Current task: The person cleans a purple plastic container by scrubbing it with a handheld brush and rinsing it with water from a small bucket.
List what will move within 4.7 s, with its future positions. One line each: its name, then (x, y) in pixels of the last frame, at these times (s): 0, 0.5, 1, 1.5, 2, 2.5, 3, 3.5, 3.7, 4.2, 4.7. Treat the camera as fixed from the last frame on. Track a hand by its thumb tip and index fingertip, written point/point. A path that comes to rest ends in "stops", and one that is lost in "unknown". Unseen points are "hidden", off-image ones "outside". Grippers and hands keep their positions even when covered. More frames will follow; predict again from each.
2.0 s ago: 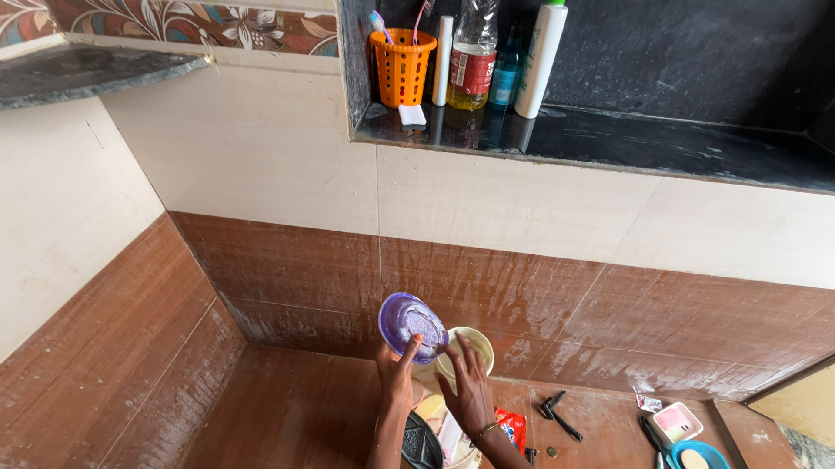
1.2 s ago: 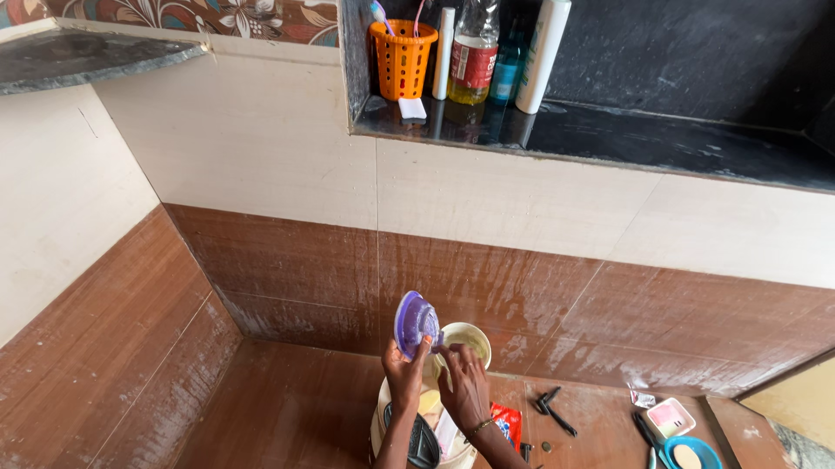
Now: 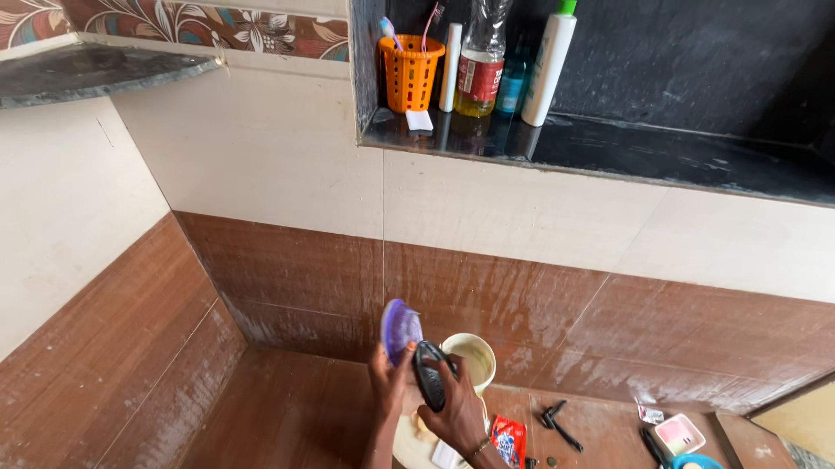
purple oval plastic container: (401, 330) (407, 328) (408, 336) (397, 332) (405, 333) (421, 338) (398, 334) (401, 350) (414, 359) (414, 334) (406, 340)
black scrub brush with pink bristles: (433, 375) (438, 363) (444, 356) (431, 368) (433, 365) (441, 364) (475, 371) (441, 367) (450, 346) (452, 336) (434, 340)
left hand: (411, 344)/(406, 343) (417, 346)/(410, 347) (419, 351)/(413, 347) (407, 340)/(400, 334) (416, 346)/(408, 347) (427, 356)/(418, 351) (408, 343)/(392, 334) (405, 339)/(392, 334) (419, 347)/(409, 330) stops
right hand: (425, 408)/(427, 360) (426, 389)/(445, 346) (434, 381)/(449, 342) (423, 401)/(433, 352) (425, 391)/(441, 346) (434, 387)/(443, 357) (471, 382)/(483, 345) (433, 389)/(436, 351) (447, 381)/(446, 340) (444, 361)/(463, 321) (427, 367)/(440, 324)

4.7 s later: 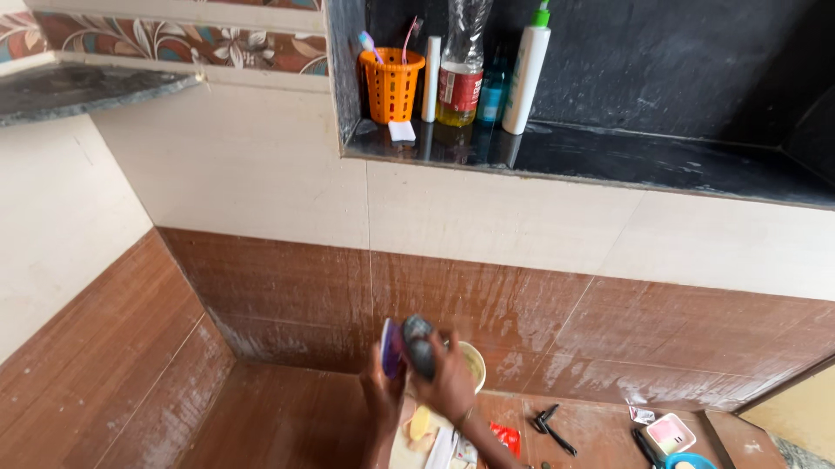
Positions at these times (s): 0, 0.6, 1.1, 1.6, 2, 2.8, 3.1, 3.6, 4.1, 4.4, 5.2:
purple oval plastic container: (391, 348) (383, 341) (388, 341) (392, 337) (398, 340) (404, 353) (406, 343) (404, 360) (413, 370) (411, 377) (418, 375)
black scrub brush with pink bristles: (419, 347) (409, 353) (433, 349) (424, 338) (428, 331) (430, 353) (430, 349) (424, 398) (429, 363) (427, 381) (449, 368)
left hand: (408, 354)/(394, 345) (396, 347)/(384, 339) (395, 350)/(386, 336) (402, 353)/(390, 332) (408, 355)/(397, 329) (388, 336)/(399, 332) (395, 337)/(404, 336) (387, 347)/(397, 347) (399, 349)/(410, 347) stops
right hand: (414, 373)/(425, 330) (407, 384)/(408, 342) (429, 378)/(442, 330) (420, 365)/(427, 330) (422, 358)/(429, 324) (426, 380)/(433, 343) (420, 378)/(426, 341) (428, 429)/(415, 390) (426, 390)/(426, 355) (432, 408)/(421, 374) (444, 398)/(445, 358)

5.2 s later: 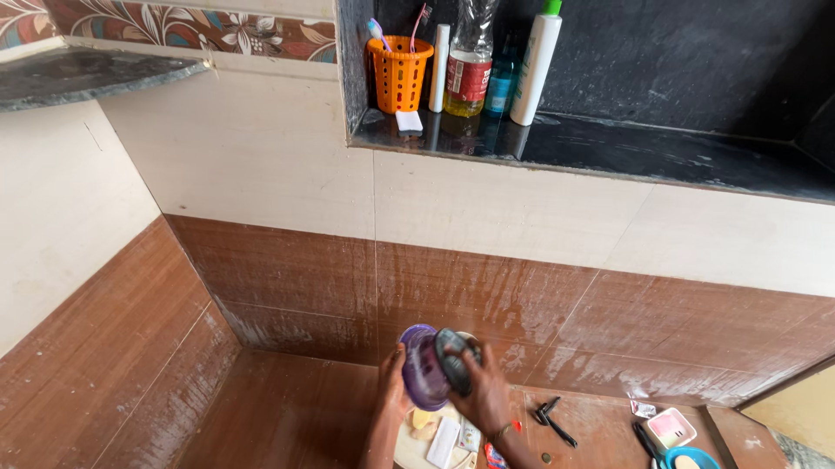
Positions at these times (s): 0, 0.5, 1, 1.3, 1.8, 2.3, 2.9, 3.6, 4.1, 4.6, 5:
purple oval plastic container: (423, 367) (411, 354) (406, 361) (409, 377) (407, 376) (410, 385) (405, 374) (398, 370) (409, 371) (416, 369) (398, 359)
black scrub brush with pink bristles: (454, 361) (475, 359) (441, 356) (454, 344) (440, 349) (436, 340) (428, 333) (422, 326) (443, 329) (453, 343) (447, 375)
left hand: (400, 346)/(413, 345) (398, 337)/(397, 352) (390, 341)/(398, 354) (381, 340)/(400, 346) (387, 334)/(402, 346) (399, 342)/(412, 347) (385, 334)/(407, 340) (374, 334)/(400, 337) (389, 331)/(414, 340) (387, 333)/(416, 341) (358, 333)/(383, 331)
right hand: (449, 391)/(450, 351) (475, 379)/(479, 335) (436, 383)/(447, 341) (451, 375)/(455, 333) (446, 384)/(439, 344) (440, 369)/(440, 330) (428, 363)/(430, 325) (427, 358)/(424, 319) (442, 360)/(444, 321) (453, 371)/(452, 334) (445, 404)/(445, 366)

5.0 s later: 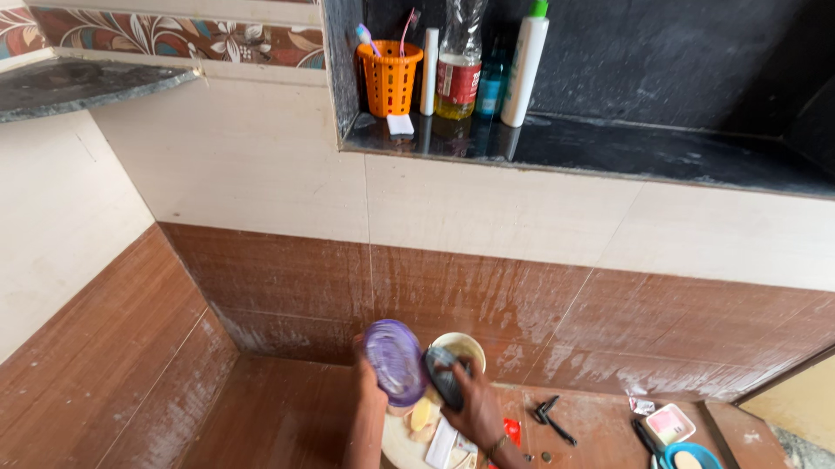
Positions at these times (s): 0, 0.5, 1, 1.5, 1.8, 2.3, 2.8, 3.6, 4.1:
purple oval plastic container: (395, 362) (416, 380) (420, 368) (422, 366) (423, 364) (421, 376) (443, 374) (437, 354) (420, 348)
black scrub brush with pink bristles: (444, 377) (438, 345) (444, 337) (440, 333) (470, 355) (454, 359) (461, 342) (471, 335) (448, 342)
left hand: (355, 337)/(380, 334) (405, 343)/(416, 348) (409, 342)/(418, 350) (409, 347)/(416, 357) (395, 335)/(401, 355) (384, 336)/(389, 334) (423, 341)/(438, 347) (443, 353)/(429, 320) (410, 348)/(420, 320)
right hand: (442, 406)/(441, 368) (439, 375)/(431, 337) (444, 364)/(446, 329) (443, 356)/(444, 322) (465, 365)/(473, 334) (447, 372)/(448, 350) (453, 358)/(465, 330) (454, 343)/(478, 318) (439, 371)/(453, 329)

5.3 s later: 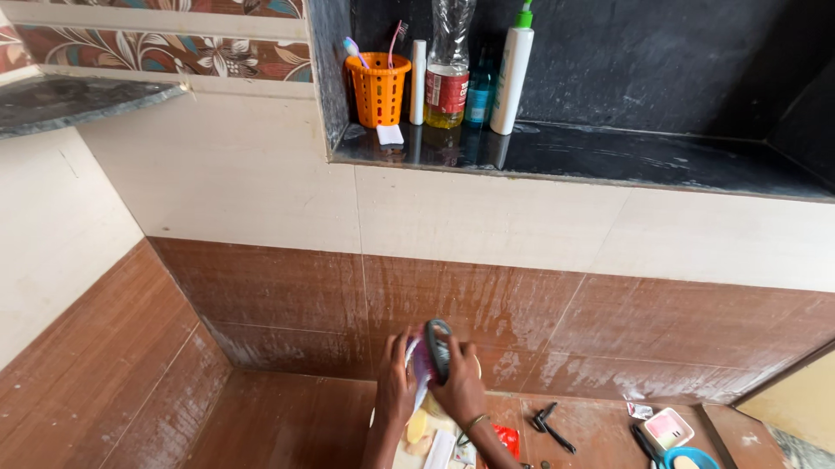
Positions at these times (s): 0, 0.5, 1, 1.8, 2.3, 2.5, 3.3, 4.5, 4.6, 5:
purple oval plastic container: (419, 367) (419, 379) (412, 372) (403, 399) (410, 402) (390, 380) (388, 377) (400, 390) (404, 392) (414, 404)
black scrub brush with pink bristles: (438, 349) (446, 354) (438, 354) (432, 391) (428, 380) (418, 412) (405, 404) (401, 439) stops
left hand: (407, 357)/(407, 324) (405, 367)/(415, 333) (401, 355)/(408, 329) (391, 362)/(398, 355) (397, 365)/(407, 362) (375, 354)/(380, 349) (371, 350)/(378, 336) (385, 367)/(381, 361) (391, 365)/(386, 357) (399, 365)/(408, 370)
right hand: (431, 380)/(443, 334) (440, 379)/(449, 333) (431, 385)/(443, 335) (438, 408)/(418, 384) (453, 397)/(422, 372) (434, 438)/(408, 394) (422, 433)/(396, 399) (443, 395)/(450, 400) (439, 392)/(446, 399) (394, 351)/(406, 367)

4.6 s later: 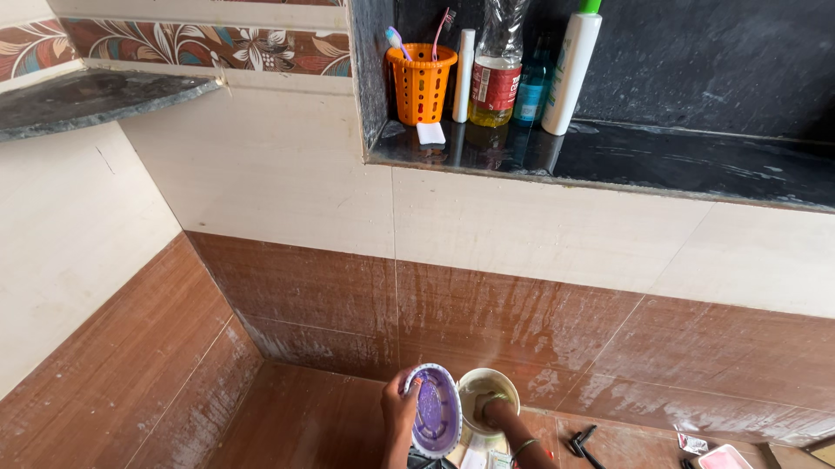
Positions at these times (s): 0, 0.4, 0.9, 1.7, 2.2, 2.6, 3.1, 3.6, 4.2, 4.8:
purple oval plastic container: (432, 409) (442, 423) (425, 424) (429, 420) (415, 389) (427, 394) (429, 386) (418, 361) (449, 369) (460, 365)
left hand: (419, 379)/(414, 369) (428, 379)/(438, 385) (420, 392)/(417, 383) (407, 378)/(425, 386) (391, 370)/(403, 373) (406, 367)/(415, 372) (407, 383)/(418, 373) (393, 370)/(398, 352) (428, 358)/(436, 357) (438, 353)/(447, 352)
right hand: (469, 410)/(477, 419) (424, 367)/(436, 386) (466, 406)/(475, 418) (439, 385)/(432, 382) (475, 402)/(478, 408) (426, 368)/(443, 388) (475, 418)/(480, 420) (441, 386)/(446, 353) (443, 411)/(479, 331) (453, 404)/(494, 332)

